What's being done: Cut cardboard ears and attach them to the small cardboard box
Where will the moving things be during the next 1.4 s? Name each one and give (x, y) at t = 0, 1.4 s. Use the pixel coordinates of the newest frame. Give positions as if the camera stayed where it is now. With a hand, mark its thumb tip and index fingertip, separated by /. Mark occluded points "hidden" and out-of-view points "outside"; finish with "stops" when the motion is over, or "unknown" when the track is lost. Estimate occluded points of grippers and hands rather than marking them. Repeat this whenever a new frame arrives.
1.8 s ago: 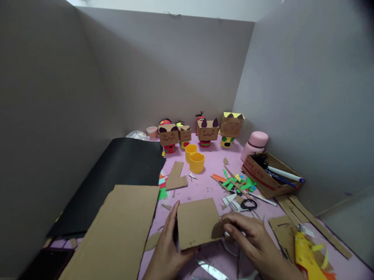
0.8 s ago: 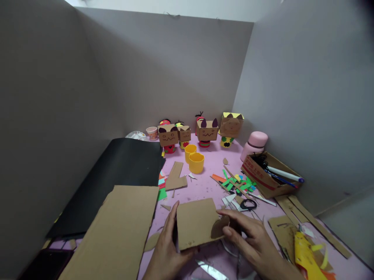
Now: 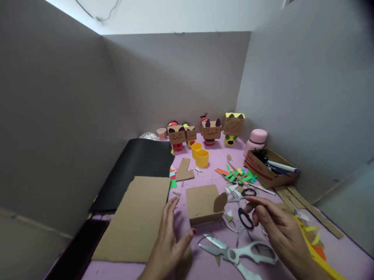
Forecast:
right hand: (253, 210)/(243, 201) (206, 255)/(208, 262)

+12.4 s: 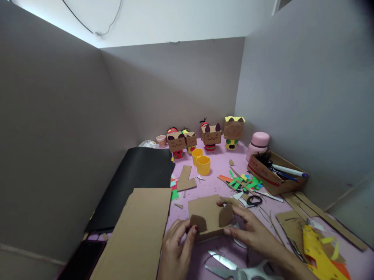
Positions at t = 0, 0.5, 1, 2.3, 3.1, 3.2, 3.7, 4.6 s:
right hand: (224, 229)/(218, 216) (227, 216)/(223, 219) (227, 216)/(227, 223) (227, 216)/(224, 223) (227, 216)/(223, 222) (227, 216)/(222, 221) (227, 216)/(219, 218) (227, 215)/(220, 218)

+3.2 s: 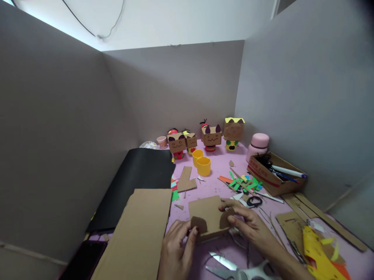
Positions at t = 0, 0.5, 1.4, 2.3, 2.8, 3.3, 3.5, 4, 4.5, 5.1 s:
small cardboard box: (209, 217) (209, 217) (208, 216) (209, 217) (209, 217) (208, 216) (209, 217) (208, 220) (208, 200) (214, 197)
cardboard ear: (227, 218) (226, 218) (226, 217) (226, 218) (226, 217) (226, 216) (226, 216) (223, 209) (220, 175) (227, 174)
cardboard ear: (199, 225) (199, 225) (199, 224) (199, 225) (199, 224) (198, 223) (198, 222) (195, 215) (191, 180) (196, 179)
left hand: (195, 230)/(199, 231) (195, 230)/(199, 231) (195, 230)/(200, 228) (195, 230)/(199, 230) (195, 230)/(199, 231) (199, 233)/(194, 217) (202, 239)/(193, 212) (203, 235)/(184, 200) (199, 201)/(189, 180) (201, 200)/(191, 177)
right hand: (228, 216)/(222, 222) (227, 216)/(220, 219) (227, 216)/(220, 219) (227, 216)/(219, 218) (227, 215)/(217, 212) (225, 228)/(218, 206) (223, 243)/(220, 195) (223, 236)/(222, 189) (222, 203)/(221, 175) (228, 209)/(224, 163)

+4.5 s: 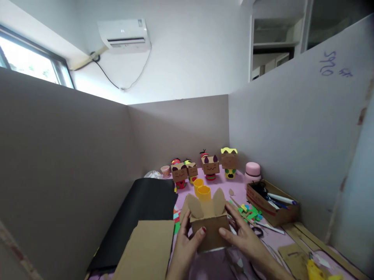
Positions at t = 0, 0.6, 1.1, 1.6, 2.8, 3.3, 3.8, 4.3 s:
small cardboard box: (210, 226) (214, 222) (214, 223) (213, 224) (213, 214) (200, 222) (202, 260) (204, 259)
cardboard ear: (219, 201) (223, 200) (224, 201) (222, 203) (189, 200) (192, 191) (208, 228) (208, 228)
cardboard ear: (195, 207) (199, 205) (198, 207) (196, 212) (193, 226) (180, 207) (185, 238) (185, 238)
left hand: (202, 226)/(192, 208) (203, 224)/(195, 203) (203, 222)/(199, 207) (192, 215)/(194, 204) unknown
right hand: (222, 228)/(221, 202) (224, 230)/(222, 191) (224, 231)/(223, 191) (223, 234)/(224, 194) (228, 231)/(225, 219) (207, 250)/(206, 230) (218, 253)/(215, 260) (205, 235)/(202, 226)

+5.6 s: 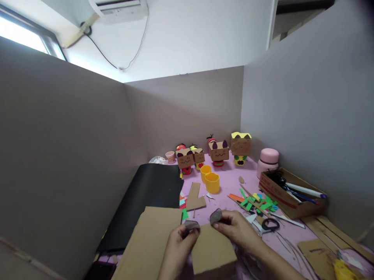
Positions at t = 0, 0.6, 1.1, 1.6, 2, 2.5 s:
left hand: (202, 230)/(202, 229) (201, 230)/(201, 226) (202, 231)/(202, 227) (201, 231)/(201, 227) (200, 231)/(201, 228) (197, 239)/(196, 220)

